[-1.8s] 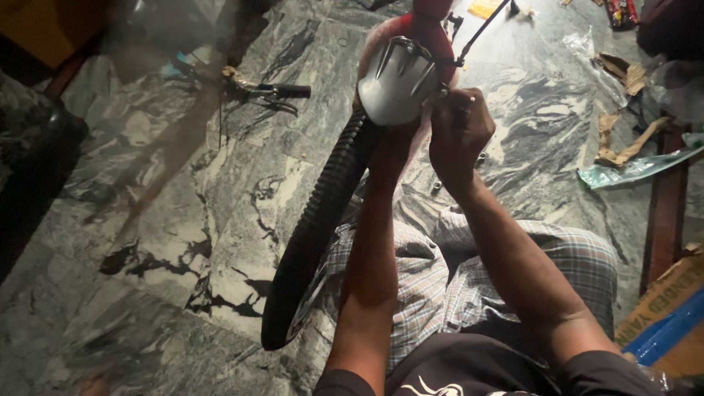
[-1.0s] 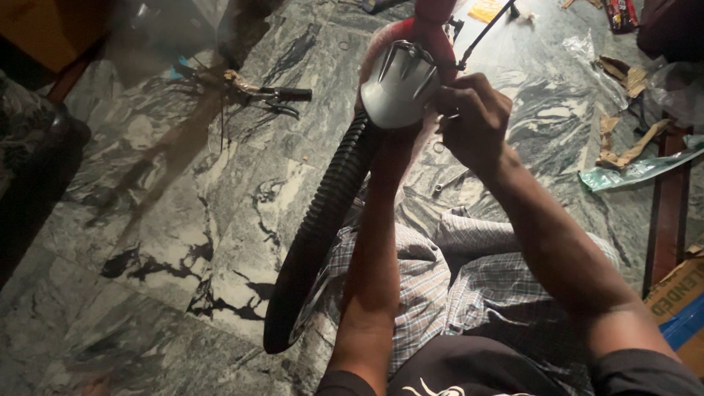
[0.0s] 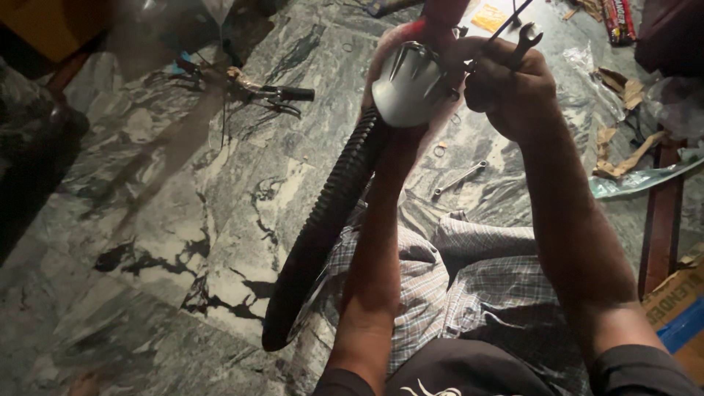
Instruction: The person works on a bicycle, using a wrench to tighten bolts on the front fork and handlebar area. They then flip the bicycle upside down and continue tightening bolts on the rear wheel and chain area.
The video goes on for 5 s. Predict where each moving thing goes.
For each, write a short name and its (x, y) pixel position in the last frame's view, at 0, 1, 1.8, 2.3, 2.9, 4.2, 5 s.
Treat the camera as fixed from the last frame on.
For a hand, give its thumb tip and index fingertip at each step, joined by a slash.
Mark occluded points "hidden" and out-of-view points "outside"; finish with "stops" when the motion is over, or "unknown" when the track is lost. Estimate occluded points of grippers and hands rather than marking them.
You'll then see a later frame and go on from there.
small open-ended steel wrench: (520, 51) (549, 70) (473, 100) (454, 106) (469, 96) (467, 110) (463, 108)
right hand: (485, 62)/(457, 53) (524, 80)/(521, 45) (482, 92)/(485, 98) (440, 124)/(435, 122) (488, 82)/(486, 96) (471, 106)/(466, 107) (468, 113)/(462, 116)

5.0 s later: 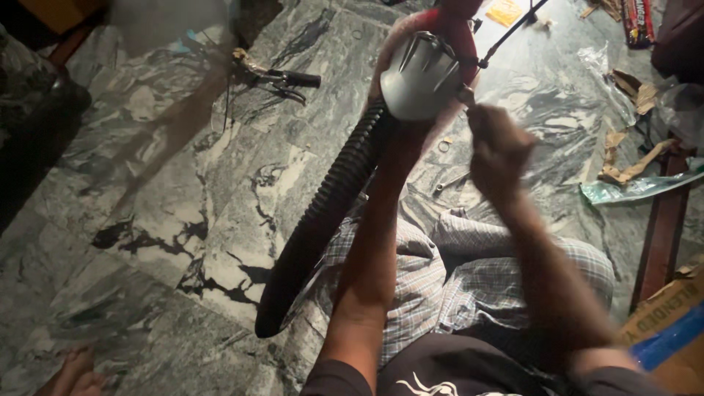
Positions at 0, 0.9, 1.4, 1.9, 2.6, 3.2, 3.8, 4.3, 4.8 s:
red bicycle in protective wrapping: (420, 79) (416, 79) (410, 69) (416, 79) (431, 78) (425, 79) (416, 74) (366, 145) (383, 122)
small open-ended steel wrench: (470, 102) (470, 102) (504, 108) (476, 126) (476, 94) (475, 93) (470, 97) (487, 165) (486, 200)
left hand: (428, 123)/(424, 104) (424, 122)/(423, 105) (418, 117)/(419, 108) (433, 115)/(420, 101) (441, 110)/(417, 83) (438, 112)/(419, 88) (428, 117)/(424, 110) (435, 116)/(413, 114) (433, 122)/(417, 123)
right hand: (474, 108)/(468, 110) (482, 111)/(473, 94) (519, 114)/(512, 113) (489, 134)/(487, 127) (490, 96)/(487, 96) (491, 97)/(487, 98) (484, 106)/(479, 97) (478, 180)/(479, 172) (427, 255)/(427, 254)

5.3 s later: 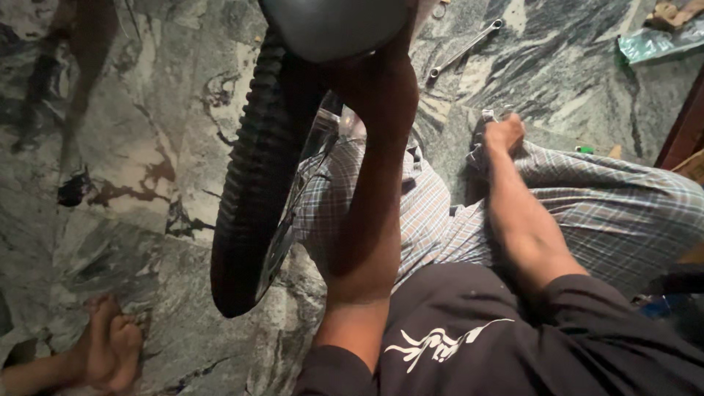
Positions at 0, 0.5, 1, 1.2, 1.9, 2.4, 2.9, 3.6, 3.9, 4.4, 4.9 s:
red bicycle in protective wrapping: (330, 33) (348, 13) outside outside outside outside outside outside outside outside hidden
small open-ended steel wrench: (489, 117) (459, 103) hidden hidden hidden (441, 32) outside (354, 141) (273, 223) (140, 160) outside
left hand: (406, 16)/(385, 21) (405, 29)/(398, 10) (406, 23)/(397, 20) (407, 15)/(385, 16) (408, 18)/(395, 15) (415, 14)/(372, 3) (439, 104)/(364, 50) (300, 189)/(215, 126) (315, 200)/(257, 93) (269, 217)/(267, 171) outside
right hand: (494, 125)/(503, 123) (456, 110)/(467, 108) (421, 158)/(428, 156) (428, 126)/(421, 119) (411, 108)/(412, 114) (437, 38)/(436, 27) outside (346, 140)/(352, 138) (288, 190)/(252, 206) (180, 164)/(104, 125) unknown

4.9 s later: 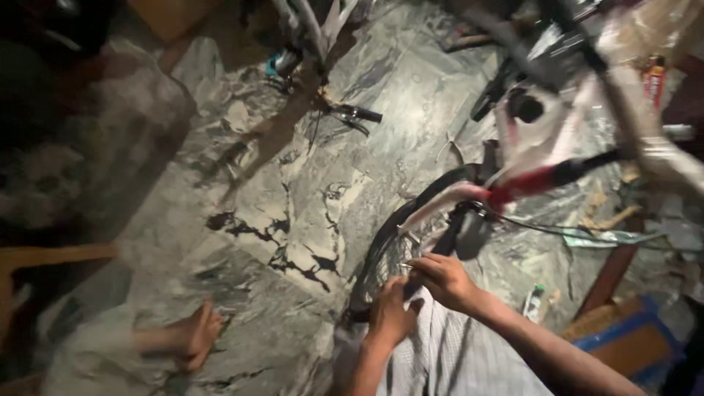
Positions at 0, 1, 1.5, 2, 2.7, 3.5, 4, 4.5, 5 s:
red bicycle in protective wrapping: (506, 189) (589, 186) (579, 164) (546, 169) (533, 176) (553, 165) (549, 111) (571, 21) outside
small open-ended steel wrench: (408, 265) (554, 253) (567, 258) (453, 247) (408, 254) (408, 224) (422, 129) (664, 36) (605, 6)
left hand: (420, 300)/(407, 279) (467, 269)/(482, 230) (484, 69)/outside (490, 45)/outside (485, 46)/outside (495, 41)/outside (481, 66)/outside (480, 40)/(538, 10) (493, 23)/(503, 64)
right hand: (420, 280)/(412, 265) (558, 278)/(557, 255) (558, 274)/(567, 253) (441, 263)/(455, 250) (402, 273)/(411, 260) (403, 243)/(410, 226) (411, 131)/(426, 128) (644, 33)/(637, 37) (599, 8)/(614, 0)

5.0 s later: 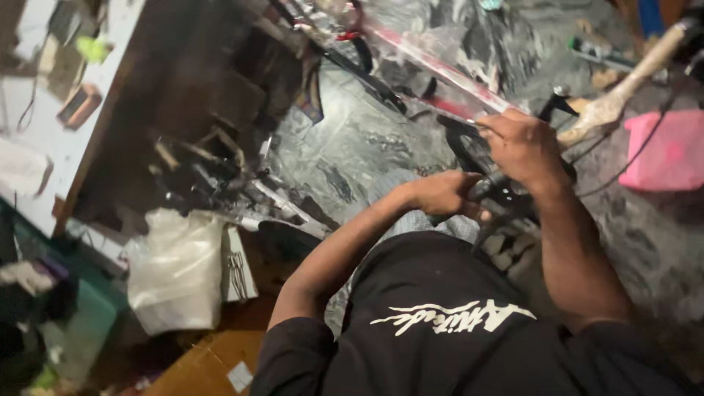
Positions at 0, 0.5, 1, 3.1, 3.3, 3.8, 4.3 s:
red bicycle in protective wrapping: (451, 77) (472, 74) (449, 72) outside outside outside outside
small open-ended steel wrench: (482, 125) (513, 87) hidden hidden hidden outside (431, 24)
left hand: (483, 219)/(484, 189) (472, 115)/(471, 115) (422, 86)/(426, 80) outside outside outside outside
right hand: (483, 130)/(479, 117) (512, 101)/(522, 85) (594, 120)/(606, 100) unknown

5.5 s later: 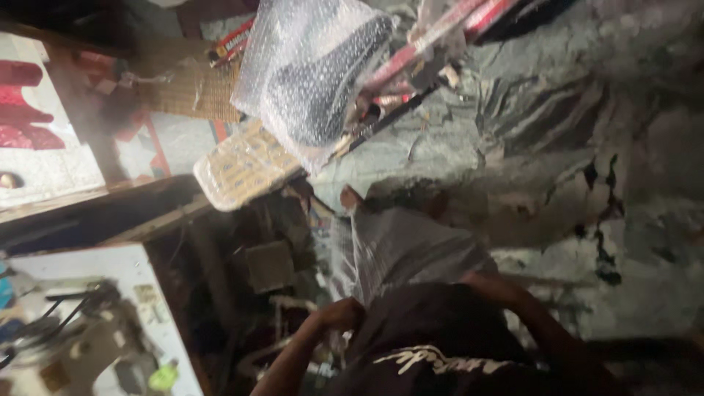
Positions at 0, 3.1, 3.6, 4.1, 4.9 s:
red bicycle in protective wrapping: (407, 57) (341, 112) (347, 110) (351, 97) (348, 101)
small open-ended steel wrench: hidden hidden (351, 145) (336, 145) (336, 151)
left hand: (361, 322)/(357, 322) (334, 148)/(334, 142) (329, 143)/(335, 137) (330, 130)/(328, 118) (322, 126)/(331, 123)
right hand: (460, 279)/(459, 273) (389, 94)/(390, 89) (360, 153)/(355, 146) (340, 152)/(339, 154) (344, 153)/(344, 151)

